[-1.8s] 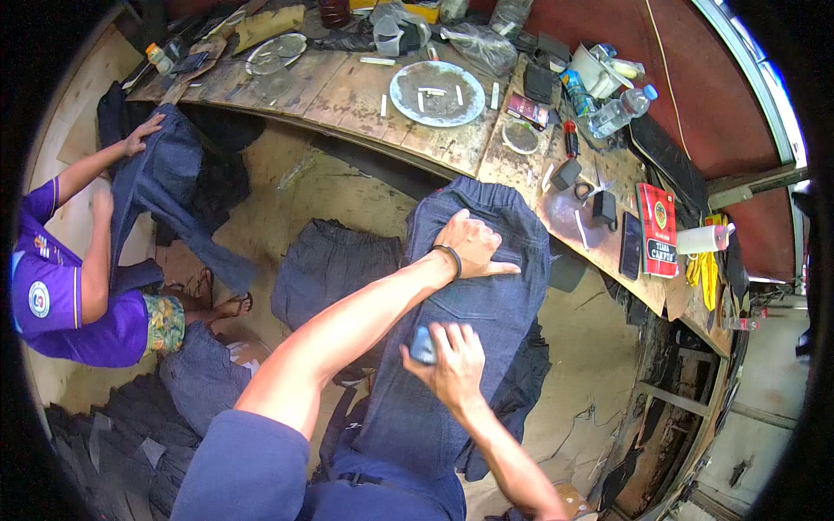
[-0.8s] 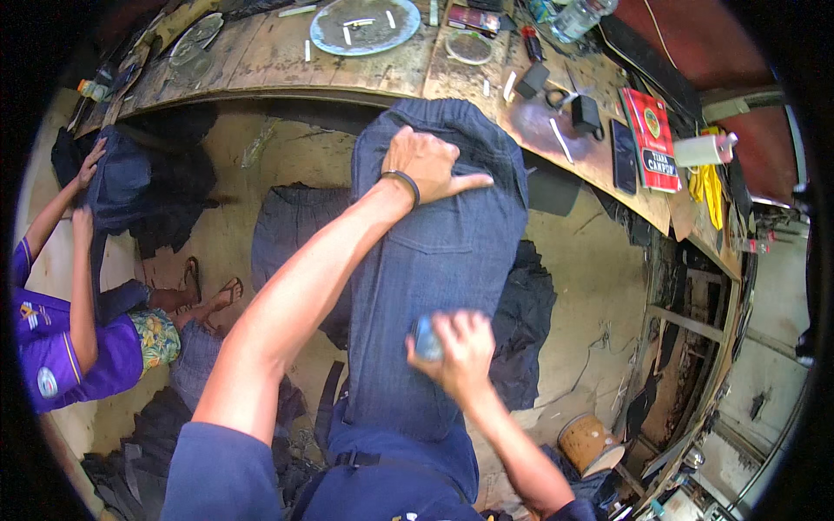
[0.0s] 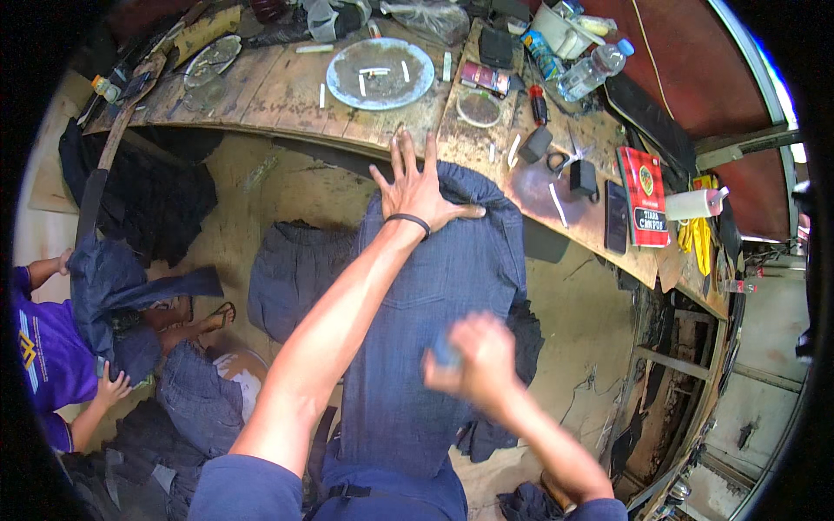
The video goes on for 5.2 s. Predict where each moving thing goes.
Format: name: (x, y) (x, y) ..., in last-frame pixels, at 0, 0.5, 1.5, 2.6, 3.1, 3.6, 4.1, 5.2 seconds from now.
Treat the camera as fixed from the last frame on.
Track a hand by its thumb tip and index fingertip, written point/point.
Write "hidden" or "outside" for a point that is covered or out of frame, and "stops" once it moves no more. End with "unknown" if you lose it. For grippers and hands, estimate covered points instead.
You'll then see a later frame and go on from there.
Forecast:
blue-grey sanding block: (447, 350) (407, 308) (424, 495) (416, 359) (390, 381) (438, 334) (395, 448) (419, 470)
dark blue jeans: (427, 313) (414, 338) (365, 426) (429, 306) (428, 315) (416, 314) (423, 323) (422, 332)
left hand: (479, 215)/(423, 130) (484, 208)/(443, 128) (265, 364)/(265, 355) (514, 259)/(490, 218) (518, 222)/(492, 205) (512, 216)/(494, 203) (499, 286)/(512, 226) (502, 260)/(499, 221)
right hand: (425, 347)/(448, 331) (394, 360)/(414, 350) (410, 493)/(449, 462) (396, 354)/(423, 338) (376, 374)/(395, 364) (414, 357)/(437, 356) (376, 447)/(398, 432) (402, 469)/(413, 460)

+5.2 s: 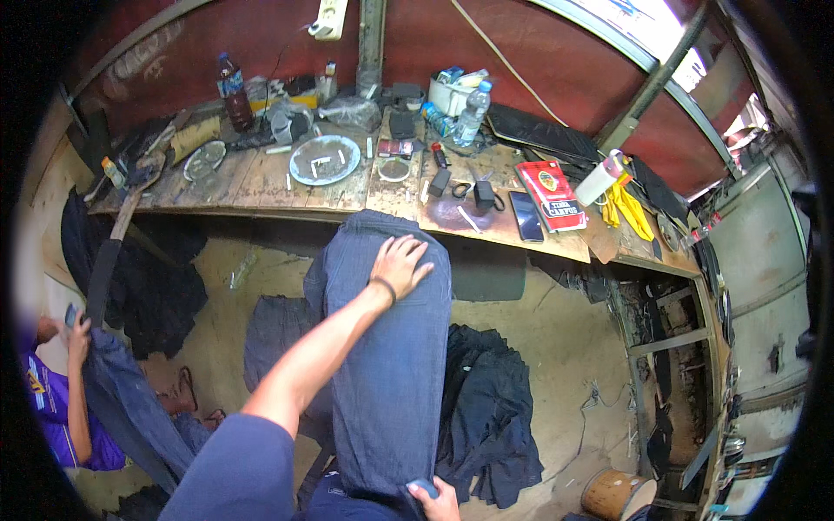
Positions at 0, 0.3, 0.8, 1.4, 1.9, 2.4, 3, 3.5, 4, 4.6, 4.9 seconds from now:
blue-grey sanding block: (424, 491) (424, 479) (426, 454) (436, 345) (444, 318) (435, 331) (377, 389) (362, 364) (371, 398) (366, 452) (375, 373)
dark blue jeans: (388, 345) (385, 382) (386, 410) (390, 351) (389, 351) (387, 348) (391, 334) (394, 324) stops
left hand: (436, 271)/(426, 244) (420, 392)/(395, 393) (344, 376)/(334, 367) (393, 290)/(368, 251) (399, 298)/(382, 299) (377, 258)/(361, 209) (408, 247)/(362, 221) (410, 241)/(366, 227) (410, 232)/(372, 236) (405, 226)/(365, 224) (403, 224)/(362, 227)
right hand: (405, 489)/(417, 486) outside (404, 453)/(430, 413) (424, 319)/(448, 305) (427, 310)/(452, 301) (429, 309)/(454, 312) (365, 401)/(359, 377) (366, 391)/(365, 348) (366, 408)/(377, 388) (354, 450)/(362, 430) (367, 368)/(379, 349)

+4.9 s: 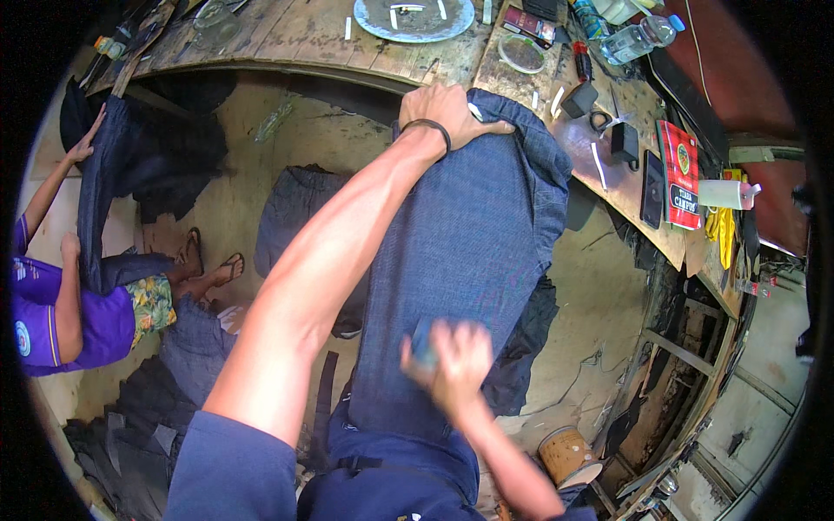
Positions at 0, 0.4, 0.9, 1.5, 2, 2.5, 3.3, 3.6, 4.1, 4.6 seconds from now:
blue-grey sanding block: (425, 344) (441, 338) (409, 295) (410, 459) (425, 465) (432, 468) (458, 453) (462, 520) hidden hidden
dark blue jeans: (456, 260) (453, 258) (452, 249) (446, 260) (413, 286) (435, 266) (399, 386) (468, 451) (510, 360) (510, 360)
dark blue jeans: (297, 219) (297, 219) (297, 219) (297, 219) (297, 219) (297, 219) (297, 219) (297, 219) (297, 219) (331, 245)
left hand: (514, 135)/(448, 112) (515, 133)/(448, 112) (494, 169)/(515, 138) (490, 142)/(488, 99) (354, 336)/(356, 313) (372, 303)/(370, 280) (381, 452)/(385, 424) (432, 512)/(457, 497) (526, 423)/(544, 401) (332, 216)/(326, 188)
right hand: (414, 331)/(438, 316) (432, 336)/(454, 329) (396, 292)/(423, 280) (394, 449)/(424, 437) (422, 454)/(439, 448) (429, 451)/(420, 441) (459, 425)/(455, 420) (488, 513)/(476, 514) (559, 403)/(568, 396) (420, 447)/(426, 432)

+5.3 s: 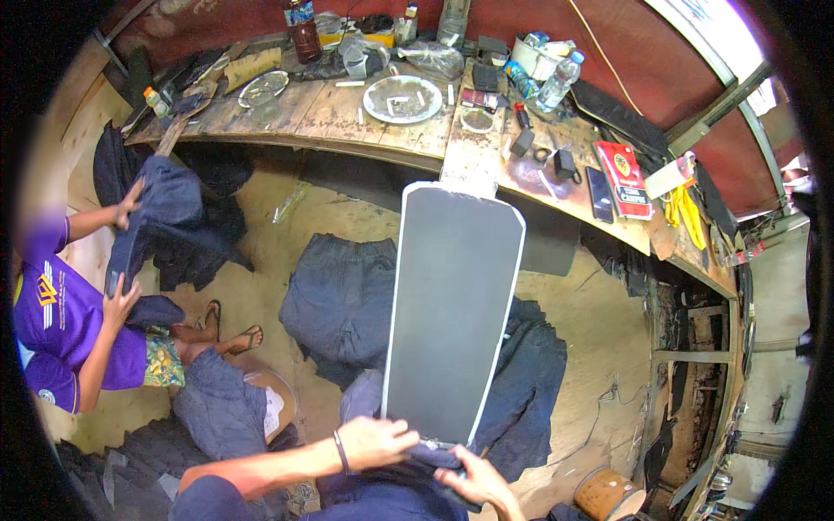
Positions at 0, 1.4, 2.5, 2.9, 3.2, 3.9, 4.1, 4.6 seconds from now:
blue-grey sanding block: (456, 492) (470, 409) (468, 404) (497, 329) (437, 322) (408, 403) (446, 261) (458, 281)
dark blue jeans: (407, 453) (442, 296) (445, 304) (446, 300) (453, 284) (454, 287) (447, 275) (450, 273)
left hand: (403, 458)/(408, 437) (368, 400)/(365, 394) (483, 237)/(473, 213) (495, 217)/(479, 203) (507, 206)/(487, 185) (510, 204)/(485, 180) (508, 203)/(481, 179) (506, 200)/(478, 176)
right hand: (431, 470)/(443, 457) (467, 371)/(487, 363) (457, 368)/(488, 357) (478, 290)/(508, 292) (419, 335)/(442, 290) (397, 405)/(411, 381) (424, 283)/(438, 259) (440, 314)/(456, 299)

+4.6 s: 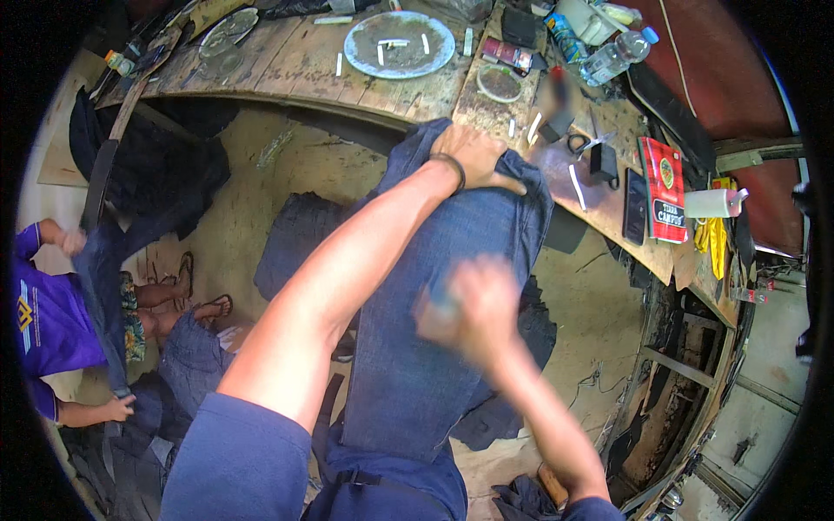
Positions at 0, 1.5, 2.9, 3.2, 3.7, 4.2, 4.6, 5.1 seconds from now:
blue-grey sanding block: (443, 302) (410, 500) (501, 309) (501, 256) (392, 314) (398, 353) (408, 375) (435, 291)
dark blue jeans: (437, 280) (394, 390) (426, 321) (434, 313) (416, 305) (429, 303) (436, 302) (432, 289)
left hand: (522, 197)/(492, 154) (444, 351)/(430, 341) (350, 326)/(337, 301) (468, 272)/(454, 199) (483, 261)/(444, 231) (481, 260)/(438, 231) (483, 254)/(439, 225) (492, 221)/(460, 191)
right hand: (416, 338)/(437, 328) (401, 492)/(419, 491) (507, 282)/(525, 254) (509, 231)/(532, 215) (382, 343)/(402, 321) (385, 371)/(404, 358) (397, 388)/(419, 378) (420, 323)/(442, 316)

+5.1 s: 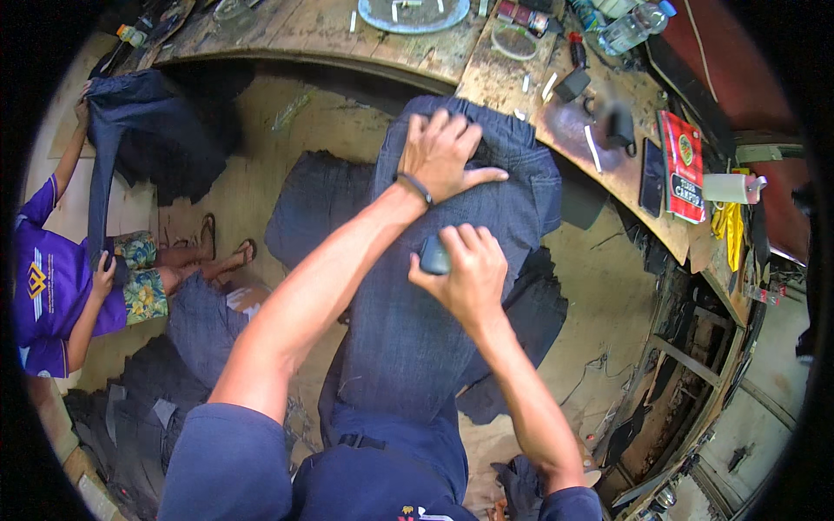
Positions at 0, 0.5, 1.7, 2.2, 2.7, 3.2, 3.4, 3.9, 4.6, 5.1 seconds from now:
blue-grey sanding block: (435, 255) (442, 339) (408, 454) (430, 452) (472, 364) (427, 285) (446, 223) (394, 313) (392, 286) (436, 250)
dark blue jeans: (433, 254) (437, 265) (420, 308) (366, 378) (414, 317) (442, 251) (420, 263) (434, 255) (436, 255) (429, 262)
left hand: (500, 182)/(465, 150) (507, 173)/(473, 88) (387, 193)/(373, 185) (286, 311)/(285, 295) (437, 318)/(454, 246) (539, 208)/(523, 163) (549, 199)/(541, 152) (543, 194)/(533, 148) (514, 222)/(484, 174) (528, 215)/(488, 172)
right hand: (418, 289)/(442, 282) (432, 322)/(456, 314) (400, 441)/(411, 446) (412, 443)/(463, 417) (483, 338)/(500, 326) (401, 273)/(442, 262) (422, 233)/(453, 226) (385, 297)/(415, 296) (376, 295)/(404, 282) (395, 301)/(420, 294)

